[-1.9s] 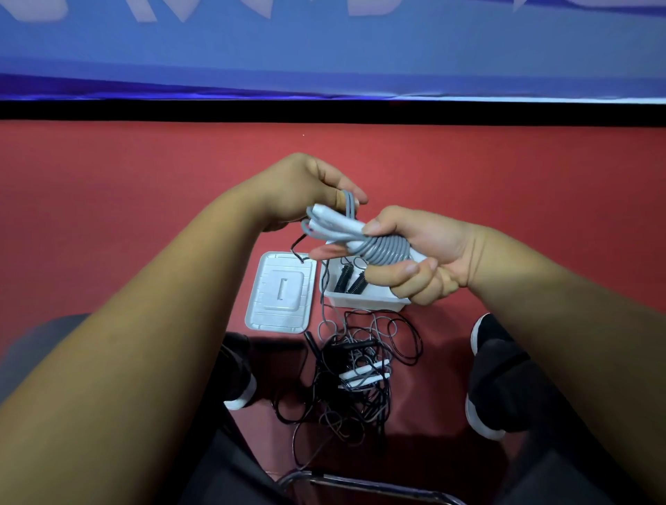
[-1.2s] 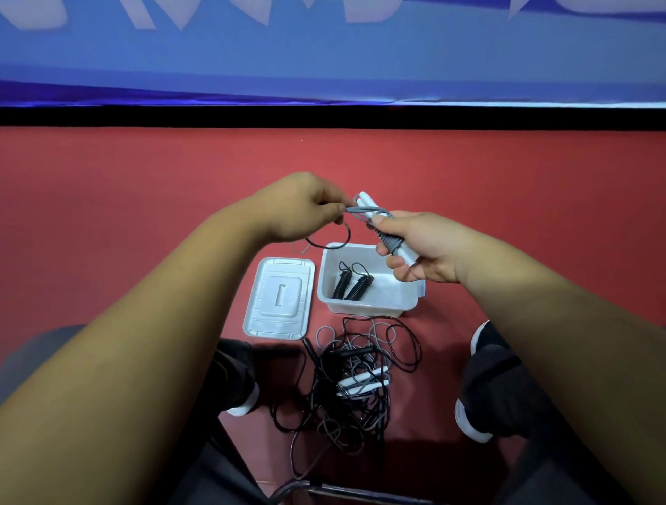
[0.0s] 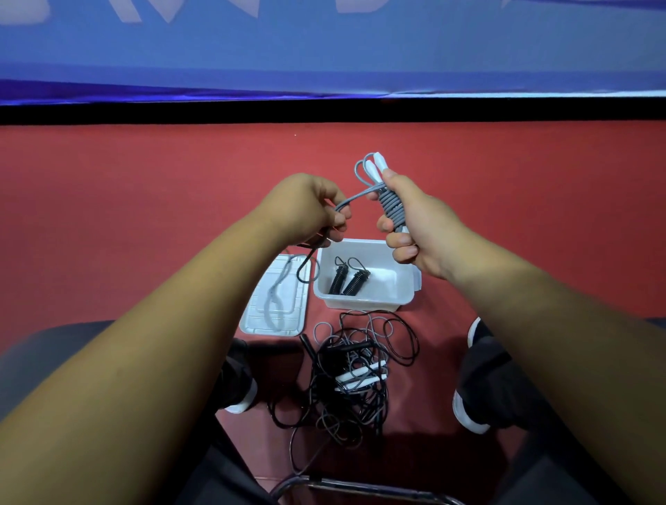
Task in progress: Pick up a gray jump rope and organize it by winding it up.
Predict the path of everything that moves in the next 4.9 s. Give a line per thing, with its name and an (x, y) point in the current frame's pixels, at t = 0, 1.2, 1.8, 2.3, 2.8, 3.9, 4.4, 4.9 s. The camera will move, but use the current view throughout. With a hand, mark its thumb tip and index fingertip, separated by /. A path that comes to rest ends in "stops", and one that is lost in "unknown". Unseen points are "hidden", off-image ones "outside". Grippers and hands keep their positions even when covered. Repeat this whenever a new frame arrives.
gray jump rope with white handles: (390, 201) (375, 211) (369, 237) (368, 270) (362, 260) (373, 229) (386, 225) (386, 217)
left hand: (332, 221)/(343, 223) (345, 228)/(342, 223) (329, 212)/(347, 206) (340, 223)/(351, 212) (334, 217)/(340, 213) (346, 224)/(322, 222) (349, 201)/(352, 219) (347, 240)/(351, 234)
right hand: (384, 173)/(370, 200) (365, 187)/(358, 230) (356, 223)/(327, 242) (347, 257)/(340, 283) (346, 252)/(349, 269) (369, 186)/(357, 229) (376, 186)/(367, 222) (373, 188)/(372, 218)

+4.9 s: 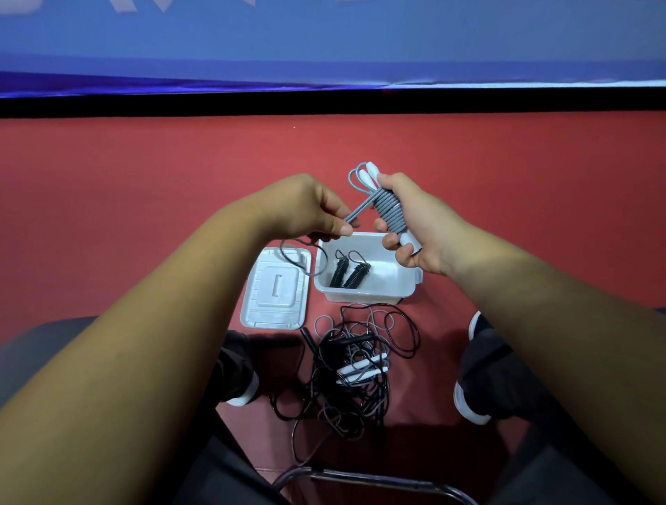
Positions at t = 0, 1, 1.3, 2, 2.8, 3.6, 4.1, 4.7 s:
gray jump rope with white handles: (388, 208) (364, 247) (364, 260) (371, 240) (368, 235) (389, 223) (382, 228) (394, 213)
left hand: (349, 232)/(353, 226) (325, 227)/(345, 229) (344, 221)/(354, 214) (329, 206)/(346, 203) (332, 245)/(324, 237) (357, 210)/(350, 224) (347, 254)/(341, 244) (354, 240)/(342, 240)
right hand: (375, 178)/(374, 209) (342, 229)/(314, 269) (334, 247)/(351, 285) (356, 222)/(356, 240) (354, 203)/(352, 232) (378, 193)/(371, 220) (363, 187)/(368, 222) (380, 174)/(371, 215)

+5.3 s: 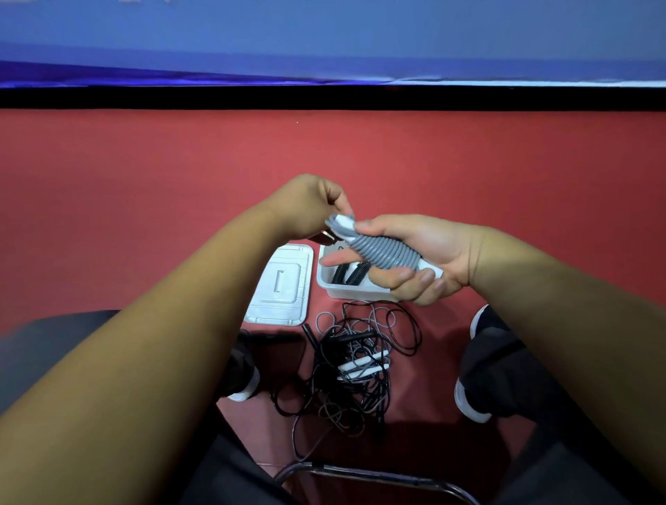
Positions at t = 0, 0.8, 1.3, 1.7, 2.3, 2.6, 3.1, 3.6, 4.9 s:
gray jump rope with white handles: (382, 250) (389, 253) (382, 237) (395, 216) (404, 211) (398, 213) (383, 239) (378, 272) (390, 226)
left hand: (338, 225)/(346, 226) (335, 237)/(337, 228) (339, 221)/(335, 222) (363, 189)/(360, 204) (362, 198)/(364, 202) (349, 228)/(349, 223) (342, 236)/(340, 238) (355, 227)/(365, 224) (360, 209)/(346, 206)
right hand: (355, 231)/(326, 265) (360, 234)/(365, 245) (361, 200)/(358, 228) (383, 175)/(370, 209) (393, 175)/(381, 208) (384, 179)/(379, 216) (356, 207)/(351, 254) (343, 250)/(345, 278) (376, 188)/(361, 219)

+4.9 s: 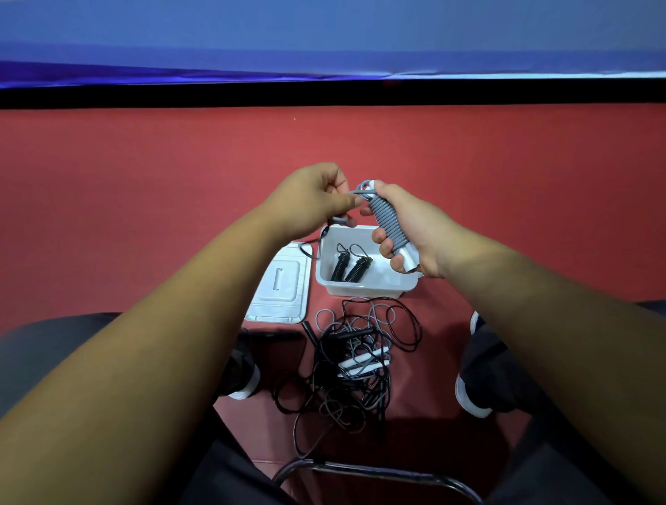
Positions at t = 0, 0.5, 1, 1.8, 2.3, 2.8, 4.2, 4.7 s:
gray jump rope with white handles: (387, 222) (393, 220) (396, 216) (413, 209) (412, 211) (398, 208) (382, 243) (383, 232)
left hand: (357, 206)/(343, 203) (372, 196)/(357, 215) (335, 164)/(349, 230) (326, 182)/(332, 195) (328, 169)/(342, 175) (331, 222)/(337, 210) (334, 207)/(342, 204) (351, 235)/(343, 230)
right hand: (373, 183)/(359, 216) (377, 184)/(365, 224) (384, 179)/(369, 220) (400, 175)/(387, 208) (400, 175)/(388, 211) (382, 170)/(373, 211) (361, 207)/(357, 227) (369, 187)/(363, 227)

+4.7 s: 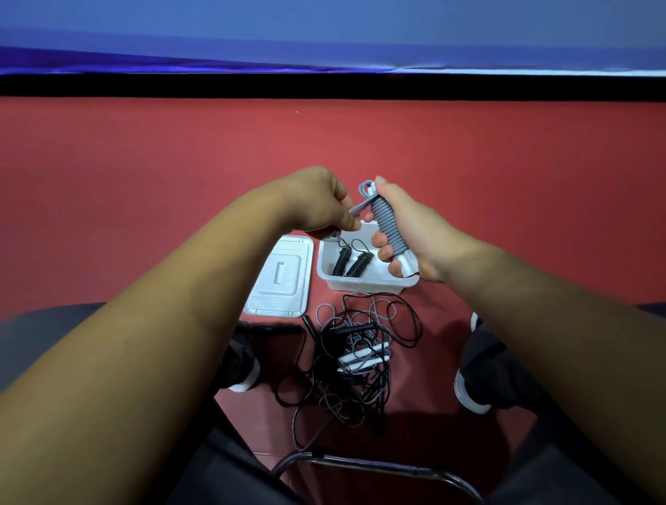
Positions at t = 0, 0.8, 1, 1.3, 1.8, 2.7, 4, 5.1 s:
left hand: (355, 229)/(348, 223) (363, 219)/(369, 208) (358, 228)/(357, 221) (357, 203)/(348, 203) (334, 232)/(342, 219) (345, 191)/(359, 183) (346, 194)/(365, 194) (347, 196)/(355, 188)
right hand: (375, 180)/(368, 221) (383, 178)/(378, 215) (384, 185)/(376, 217) (383, 177)/(373, 211) (363, 196)/(339, 237) (361, 200)/(347, 232) (375, 188)/(361, 219) (379, 186)/(366, 217)

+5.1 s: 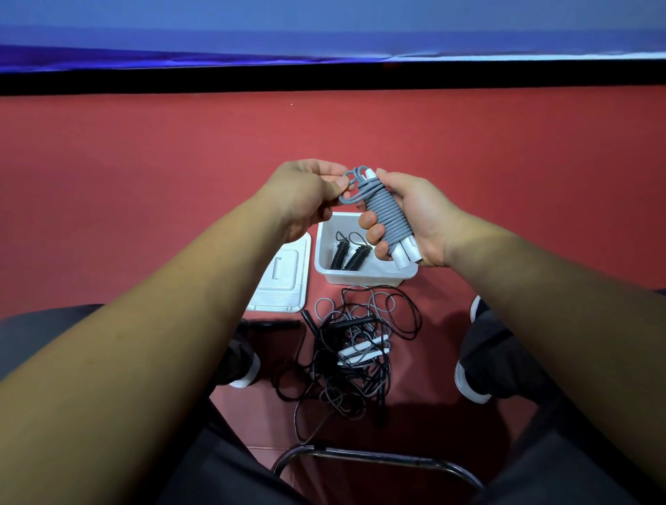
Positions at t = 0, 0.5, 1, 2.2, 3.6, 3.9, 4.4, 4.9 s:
gray jump rope with white handles: (388, 214) (388, 216) (386, 218) (379, 226) (372, 237) (369, 255) (365, 262) (365, 262)
left hand: (341, 187)/(349, 179) (347, 186)/(349, 178) (350, 191)/(350, 186) (318, 160)/(321, 152) (325, 233)/(329, 236) (325, 238)/(330, 238) (316, 259)/(323, 263) (346, 305)/(351, 296)
right hand: (373, 176)/(361, 209) (367, 179)/(361, 209) (364, 176)/(361, 211) (349, 191)/(354, 221) (376, 240)/(375, 241) (378, 255)/(376, 258) (372, 260)/(365, 264) (378, 308)/(371, 315)

